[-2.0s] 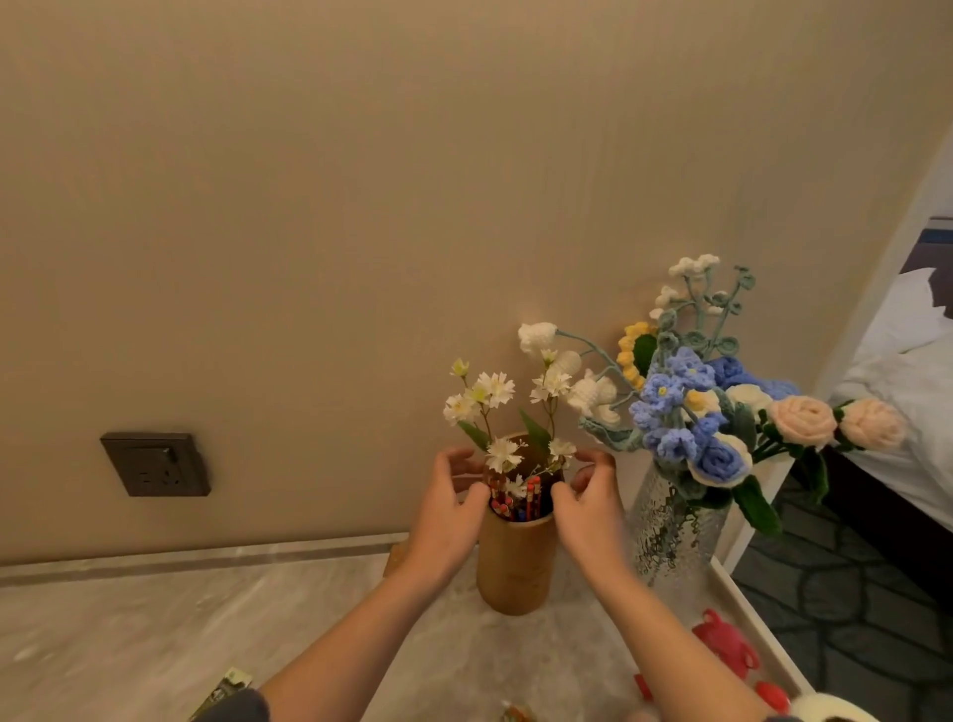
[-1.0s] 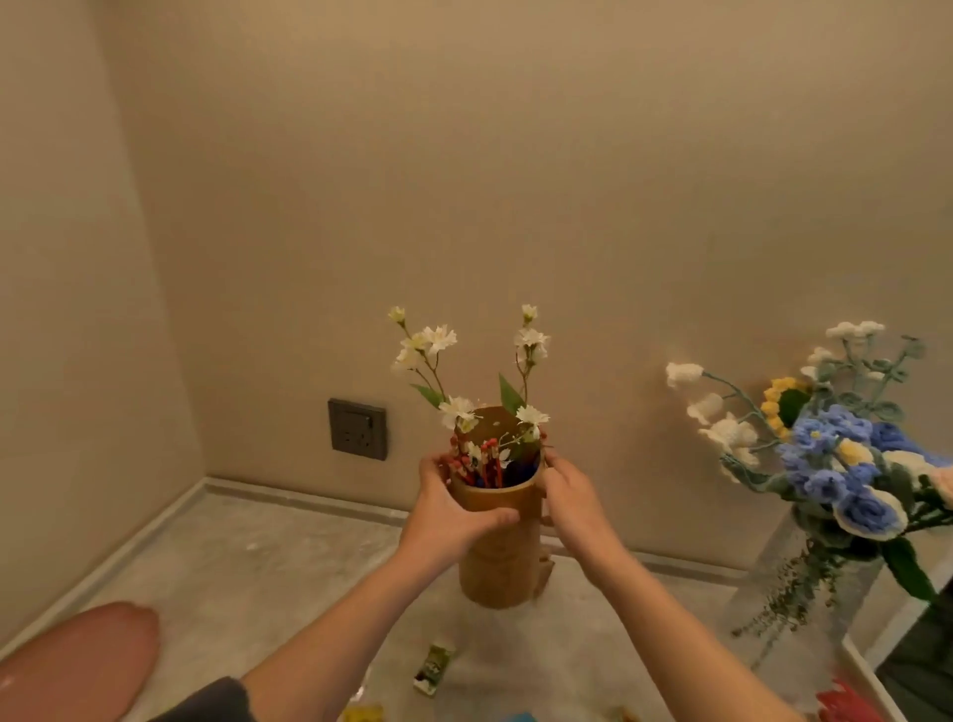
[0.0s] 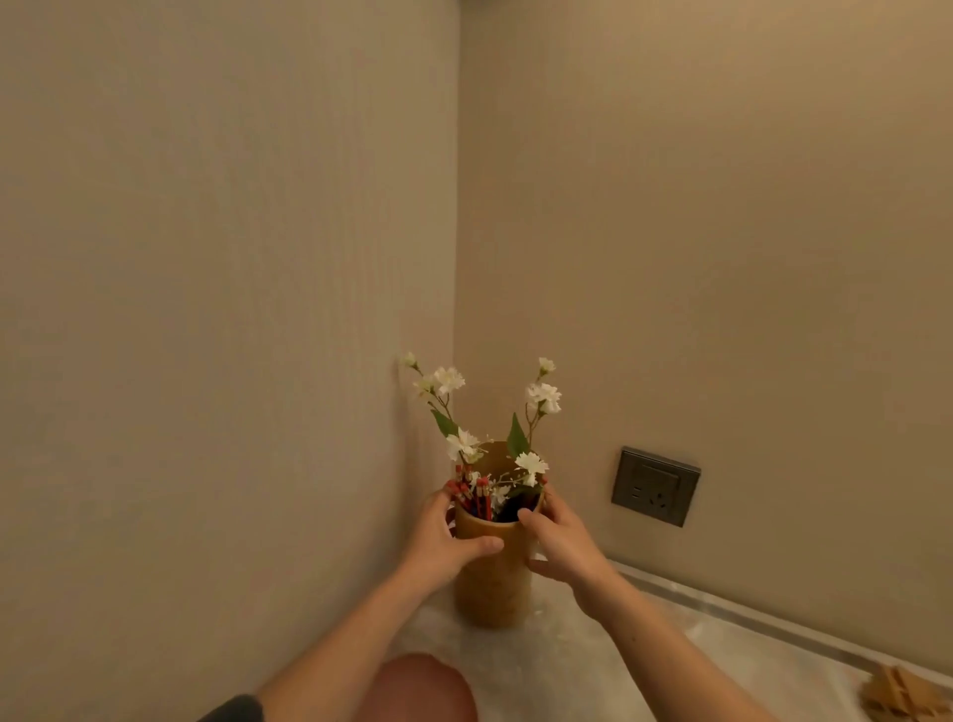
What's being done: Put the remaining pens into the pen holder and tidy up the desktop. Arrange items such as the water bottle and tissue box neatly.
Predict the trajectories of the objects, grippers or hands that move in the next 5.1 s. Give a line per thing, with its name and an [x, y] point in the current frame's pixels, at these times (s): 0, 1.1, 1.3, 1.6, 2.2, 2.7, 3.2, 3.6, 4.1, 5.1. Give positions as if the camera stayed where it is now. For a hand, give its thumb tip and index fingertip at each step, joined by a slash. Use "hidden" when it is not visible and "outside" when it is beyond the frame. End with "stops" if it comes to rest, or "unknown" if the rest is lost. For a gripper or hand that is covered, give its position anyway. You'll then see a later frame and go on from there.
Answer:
bamboo pen holder with white flowers: [493, 563] [472, 524] stops
green water bottle: outside outside outside outside outside outside outside outside outside [583, 629]
left hand: [505, 544]/[465, 486] [479, 508]/[440, 460] [447, 521]/[425, 478] [444, 564]/[439, 526] [459, 543]/[433, 520] [535, 565]/[550, 548] outside outside outside [632, 694]/[568, 577]
right hand: [520, 509]/[522, 476] [496, 499]/[489, 458] [493, 493]/[488, 466] [490, 486]/[484, 490] [501, 499]/[514, 502] [631, 564]/[621, 548] outside outside outside [642, 687]/[621, 582]

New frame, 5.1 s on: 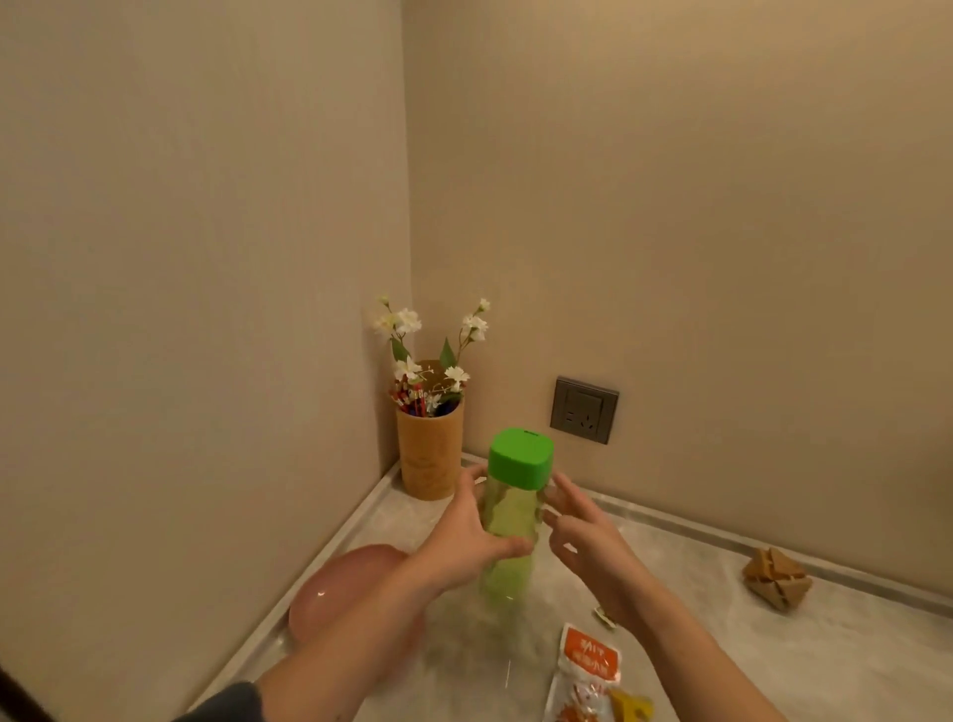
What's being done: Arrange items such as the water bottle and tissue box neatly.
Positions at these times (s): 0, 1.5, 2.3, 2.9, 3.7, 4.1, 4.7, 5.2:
green water bottle: [512, 517] [487, 439] stops
blue water bottle: outside outside outside outside outside outside [585, 506] [564, 461]
left hand: [535, 548]/[495, 471] [472, 491]/[479, 472] [533, 502]/[543, 485] [812, 696]/[838, 680] outside [790, 668]/[740, 620] [575, 478]/[566, 440] [533, 494]/[542, 463]
right hand: [545, 545]/[540, 476] [476, 447]/[500, 408] [559, 493]/[586, 462] outside/[901, 688] outside outside/[800, 715] [584, 509]/[600, 470] [560, 471]/[582, 438]

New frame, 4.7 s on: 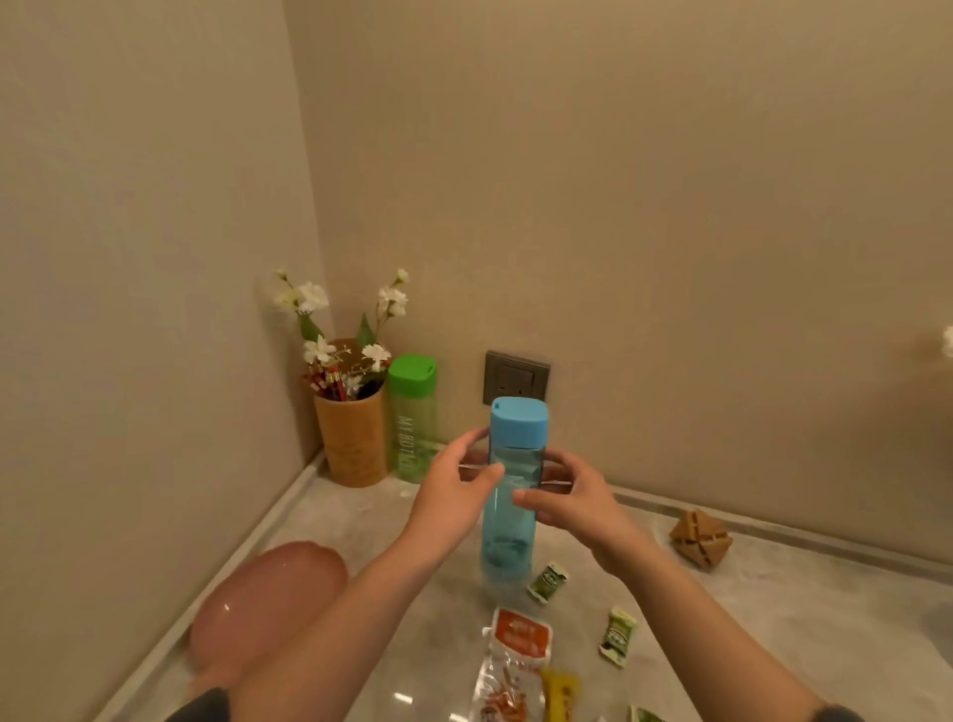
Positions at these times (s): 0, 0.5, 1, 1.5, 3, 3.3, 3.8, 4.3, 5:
blue water bottle: [512, 488] [496, 438] [498, 435] [495, 443] stops
clear gray bottle with black cap: hidden hidden hidden hidden outside outside outside [556, 575] [438, 427]
left hand: [499, 462]/[491, 421] [464, 476]/[474, 443] [472, 478]/[472, 451] [508, 481]/[512, 459] outside outside outside/[943, 670] [549, 598]/[525, 515] [452, 478]/[424, 449]
right hand: [510, 493]/[528, 450] [491, 451]/[514, 415] [491, 451]/[516, 415] [545, 466]/[561, 439] outside outside outside/[911, 677] [577, 575]/[594, 522] [435, 411]/[443, 362]

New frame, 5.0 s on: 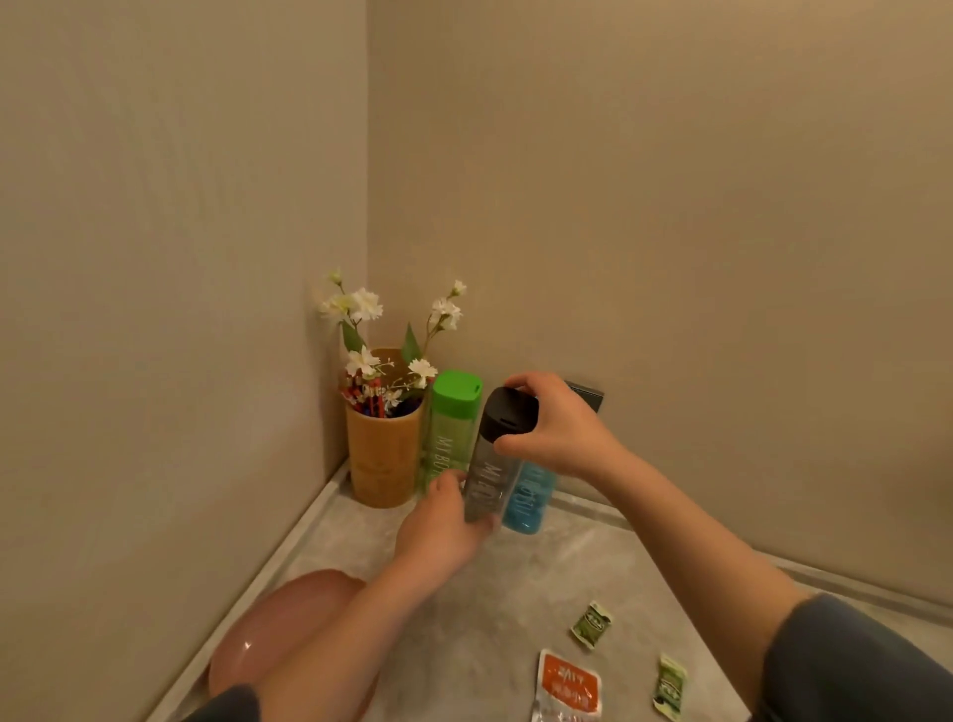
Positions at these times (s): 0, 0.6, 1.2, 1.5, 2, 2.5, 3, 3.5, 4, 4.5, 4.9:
blue water bottle: [533, 484] [533, 484] [530, 458] [540, 461] [538, 461] [528, 464] stops
left hand: [499, 510]/[465, 474] [490, 516]/[488, 493] [495, 513]/[489, 489] [500, 507]/[495, 490] [498, 511]/[494, 490] [574, 541]/[588, 529] outside outside outside outside outside
right hand: [496, 440]/[501, 385] [484, 422]/[492, 386] [539, 398]/[546, 369] [543, 476]/[577, 450] [516, 507]/[539, 469] [631, 549]/[642, 519] outside outside outside outside outside

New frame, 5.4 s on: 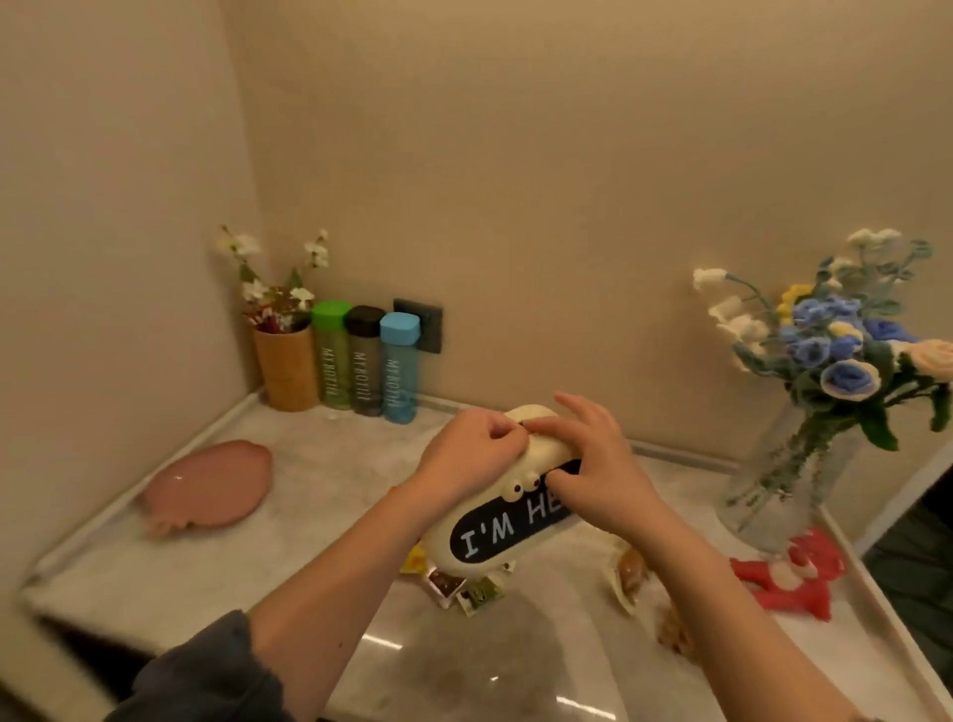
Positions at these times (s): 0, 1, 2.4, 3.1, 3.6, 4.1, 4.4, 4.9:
cream "I'M HERE" tissue box: [503, 499] [432, 429] [481, 428] [485, 432] [480, 424] [481, 425] [478, 421] [468, 418]
left hand: [526, 435]/[538, 451] [420, 420]/[440, 398] [467, 430]/[488, 397] [481, 429]/[496, 397] [470, 423]/[488, 394] [471, 423]/[490, 393] [472, 419]/[479, 380] [529, 478]/[541, 450]
right hand: [548, 473]/[522, 420] [436, 448]/[444, 411] [488, 445]/[496, 414] [504, 445]/[505, 414] [497, 434]/[497, 407] [499, 441]/[502, 394] [501, 445]/[522, 400] [564, 487]/[573, 452]

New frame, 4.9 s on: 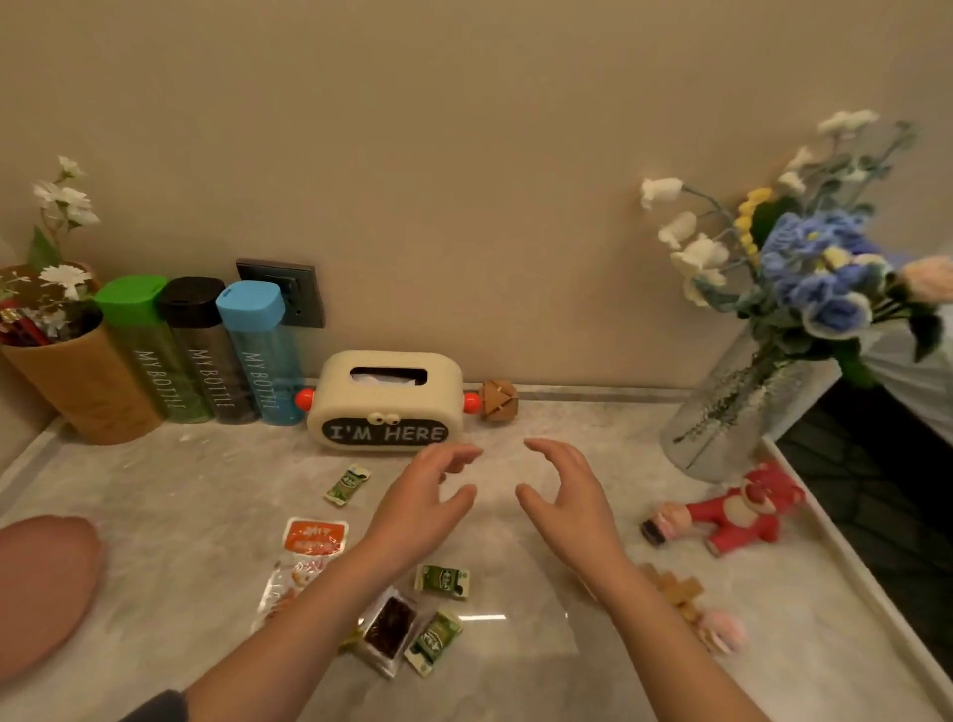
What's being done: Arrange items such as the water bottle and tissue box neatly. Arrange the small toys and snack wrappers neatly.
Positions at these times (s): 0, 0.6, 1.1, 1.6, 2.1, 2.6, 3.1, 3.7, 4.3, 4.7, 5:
glass vase with crochet flowers: [742, 402] [742, 402] [742, 402] [742, 402] [727, 398] [750, 400] [753, 390] [768, 378] stops
red bear toy: [744, 511] [744, 511] [744, 511] [744, 511] [744, 511] [744, 511] [744, 511] [744, 511] [679, 469] [659, 418] [662, 414]
left hand: [476, 485]/[484, 446] [668, 528]/[684, 492] [706, 506]/[717, 469] [697, 472]/[703, 429] [710, 425]/[693, 377] [726, 420]/[719, 371] [728, 417]/[715, 367] [670, 463]/[681, 448] [660, 476]/[663, 459] [630, 440]/[652, 438] [640, 426]/[663, 425]
right hand: [519, 485]/[522, 439] [724, 517]/[728, 479] [742, 504]/[769, 463] [724, 458]/[734, 452] [723, 380]/[775, 350] [745, 369]/[785, 346] [746, 366]/[781, 336] [707, 452]/[743, 438] [670, 470]/[676, 422] [656, 411]/[645, 382] [663, 402]/[649, 382]

